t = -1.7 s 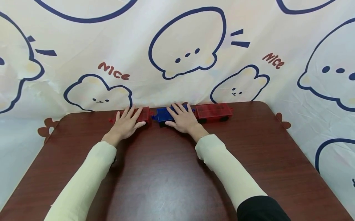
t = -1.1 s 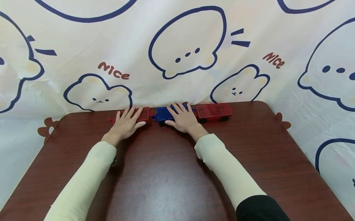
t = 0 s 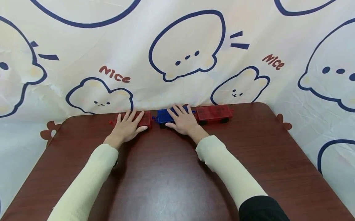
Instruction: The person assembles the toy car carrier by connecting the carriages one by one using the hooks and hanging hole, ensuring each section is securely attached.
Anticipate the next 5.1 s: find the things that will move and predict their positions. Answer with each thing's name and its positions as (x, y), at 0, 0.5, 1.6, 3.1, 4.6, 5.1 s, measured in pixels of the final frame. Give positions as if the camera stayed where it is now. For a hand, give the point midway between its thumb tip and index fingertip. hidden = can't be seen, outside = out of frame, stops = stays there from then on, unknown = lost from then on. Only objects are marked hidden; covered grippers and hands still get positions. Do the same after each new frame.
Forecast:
left hand: (142, 119) (145, 119) (161, 115) (176, 114) (182, 113) unknown

